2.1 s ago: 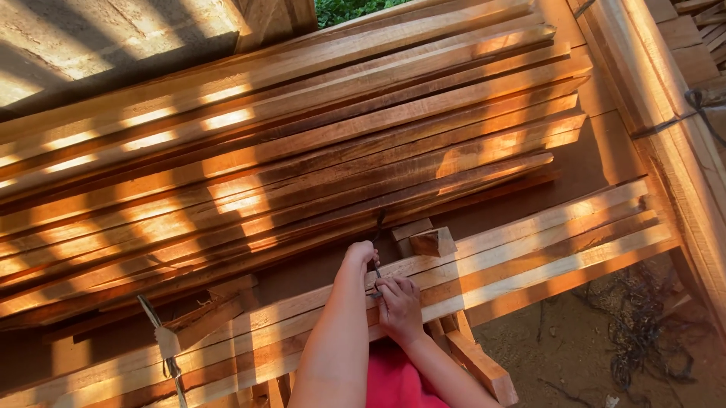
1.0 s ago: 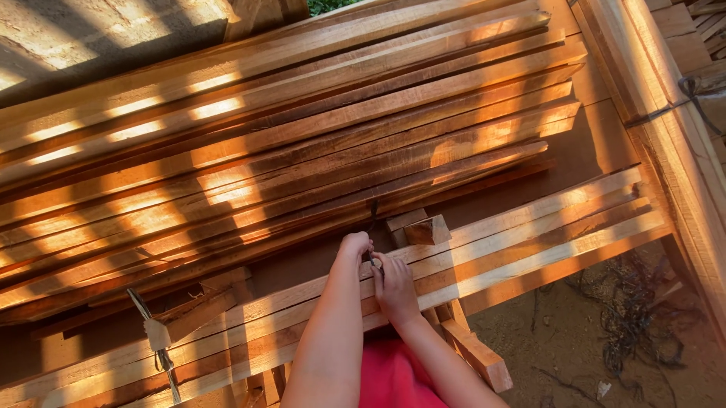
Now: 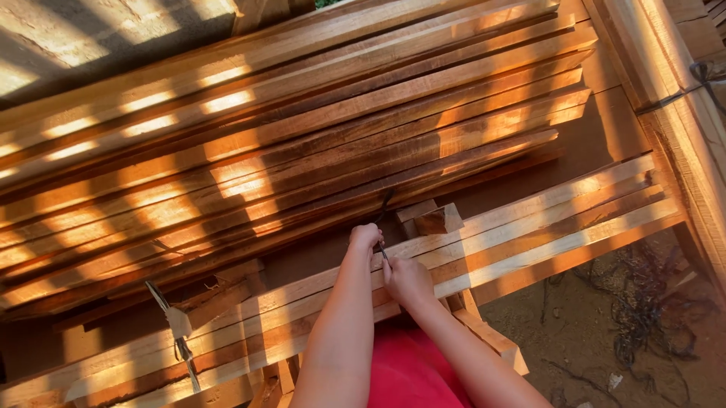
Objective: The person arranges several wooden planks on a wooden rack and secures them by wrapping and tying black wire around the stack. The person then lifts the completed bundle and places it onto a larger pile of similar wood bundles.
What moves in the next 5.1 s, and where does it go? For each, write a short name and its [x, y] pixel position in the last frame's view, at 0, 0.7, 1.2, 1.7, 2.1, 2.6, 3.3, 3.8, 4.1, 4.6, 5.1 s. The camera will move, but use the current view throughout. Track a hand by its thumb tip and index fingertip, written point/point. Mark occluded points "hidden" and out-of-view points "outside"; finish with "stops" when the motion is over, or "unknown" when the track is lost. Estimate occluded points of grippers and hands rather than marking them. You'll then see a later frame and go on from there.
black tying strap: [382, 252] [377, 254] [372, 240] [375, 241] [378, 244] stops
left hand: [380, 237]/[383, 234] [368, 234]/[375, 232] [365, 215]/[378, 224] [369, 246]/[375, 238] [368, 245]/[371, 241] [372, 245]/[371, 242] stops
right hand: [384, 264]/[392, 274] [375, 232]/[371, 249] [370, 239]/[368, 244] [374, 238]/[371, 245] [376, 237]/[376, 236] [374, 250]/[377, 250] [377, 243]/[374, 241] [379, 243]/[378, 242] [380, 242]/[380, 240] [379, 250]/[380, 254] [378, 247]/[376, 254]

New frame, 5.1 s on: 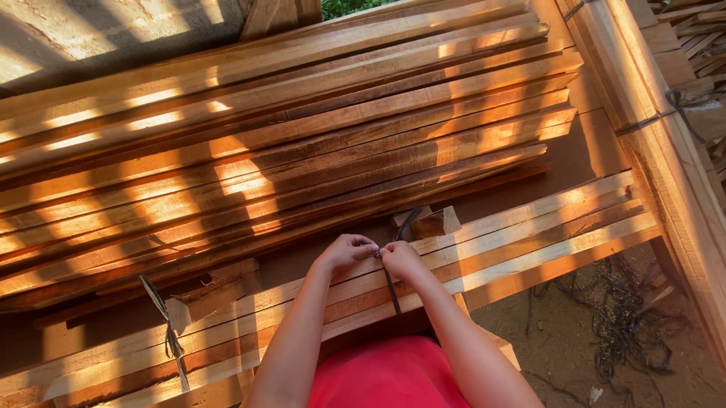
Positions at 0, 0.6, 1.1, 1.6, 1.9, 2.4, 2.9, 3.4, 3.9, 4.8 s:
right hand: [382, 253]/[380, 260] [387, 255]/[386, 253] [386, 255]/[388, 263] [385, 275]/[388, 284] [378, 271]/[385, 270] [372, 275]/[381, 265] [376, 272]/[376, 267] [371, 277]/[376, 272] [372, 279]/[376, 278] [376, 265]/[373, 262]

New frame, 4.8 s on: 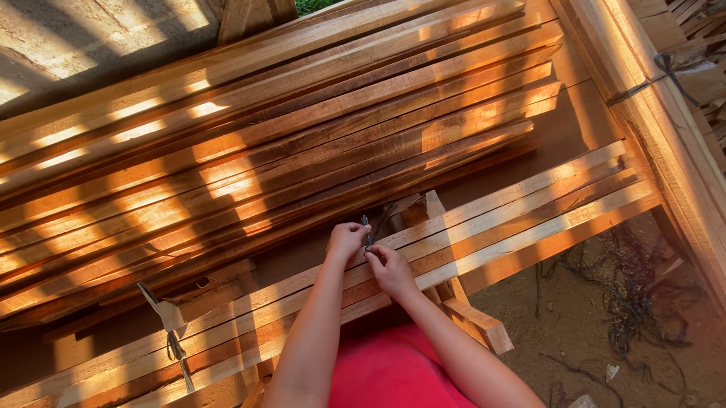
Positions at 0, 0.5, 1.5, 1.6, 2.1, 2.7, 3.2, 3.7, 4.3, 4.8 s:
tied bundle of wooden planks: [322, 300] [322, 300] [322, 300] [322, 300] [322, 300] [322, 300] [322, 300] [323, 297] [321, 292] [321, 280]
black tying strap: [369, 243] [373, 248] [370, 248] [369, 252] [378, 266] stops
left hand: [368, 229]/[366, 232] [363, 228]/[361, 231] [357, 224]/[355, 228] [359, 222]/[357, 225] [324, 288]/[299, 271] [349, 303]/[308, 273] [329, 324]/[313, 275] [337, 321]/[317, 283] [323, 316]/[330, 308] [322, 301]/[320, 288]
right hand: [368, 256]/[365, 253] [373, 253]/[368, 258] [369, 265]/[366, 266] [369, 266]/[365, 262] [370, 277]/[379, 245] [380, 282]/[385, 247] [379, 274]/[386, 246] [331, 278]/[351, 251] [329, 280]/[338, 255] [346, 294]/[335, 253]

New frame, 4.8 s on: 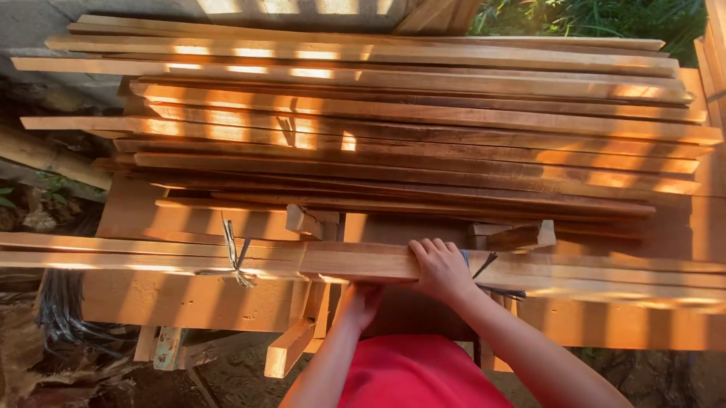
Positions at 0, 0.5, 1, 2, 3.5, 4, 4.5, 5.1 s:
tied bundle of wooden planks: [391, 263] [399, 265] [402, 262] [394, 265] [382, 277] [381, 269] [383, 271] [377, 278]
left hand: [369, 286]/[372, 274] [419, 305]/[421, 293] [383, 276]/[388, 241] [382, 293]/[392, 312] [373, 291]/[383, 284] [368, 286]/[380, 280] [370, 287]/[375, 280] [339, 284]/[360, 271]
right hand: [406, 286]/[413, 246] [408, 290]/[415, 245] [408, 283]/[424, 250] [397, 260]/[415, 262] [381, 260]/[413, 259] [379, 254]/[403, 254] [379, 254]/[403, 257] [368, 253]/[392, 259]

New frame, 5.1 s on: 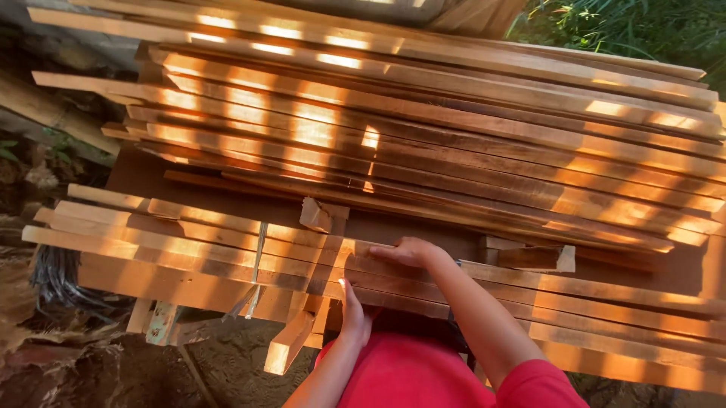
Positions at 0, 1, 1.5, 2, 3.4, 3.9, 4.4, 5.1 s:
tied bundle of wooden planks: [383, 278] [389, 278] [386, 275] [385, 279] [387, 260] [389, 260] [397, 260] [400, 260]
left hand: [340, 280]/[360, 269] [340, 281]/[363, 274] [345, 280]/[367, 276] [349, 288]/[364, 290] [421, 299]/[421, 262] [410, 282]/[407, 246] [415, 283]/[411, 245] [384, 240]/[366, 240]
right hand: [373, 252]/[394, 260] [401, 253]/[425, 264] [402, 247]/[420, 255] [397, 275]/[428, 260] [420, 292]/[427, 253] [446, 294]/[453, 256] [431, 272]/[438, 256] [415, 243]/[427, 253]

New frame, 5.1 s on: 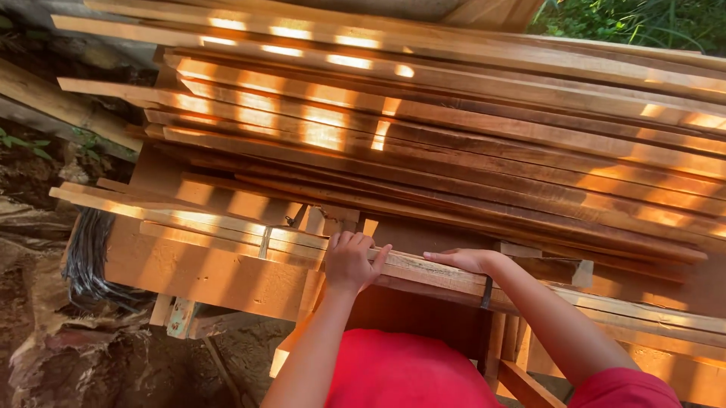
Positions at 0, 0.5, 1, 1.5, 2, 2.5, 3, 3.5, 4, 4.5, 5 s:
tied bundle of wooden planks: [406, 270] [404, 269] [403, 266] [405, 273] [399, 269] [399, 281] [397, 294] [395, 295] [409, 300] [479, 389] outside
black tying strap: [487, 292] [487, 292] [487, 292] [487, 292] [487, 292] [487, 292] [475, 293] [471, 289] outside outside hidden
left hand: [390, 249]/[372, 248] [410, 262]/[398, 250] [411, 265]/[397, 249] [406, 291]/[400, 253] [384, 291]/[368, 279] [374, 272]/[379, 279] [366, 303]/[374, 302] [362, 307]/[369, 304] [367, 316]/[376, 311] outside/[432, 373] outside
right hand: [421, 255]/[435, 262] [418, 253]/[439, 263] [448, 284]/[450, 241] [463, 309]/[463, 267] [430, 257]/[442, 265] [424, 261]/[445, 281] [435, 270]/[448, 281] [432, 275]/[441, 282] [459, 285]/[488, 295] outside outside

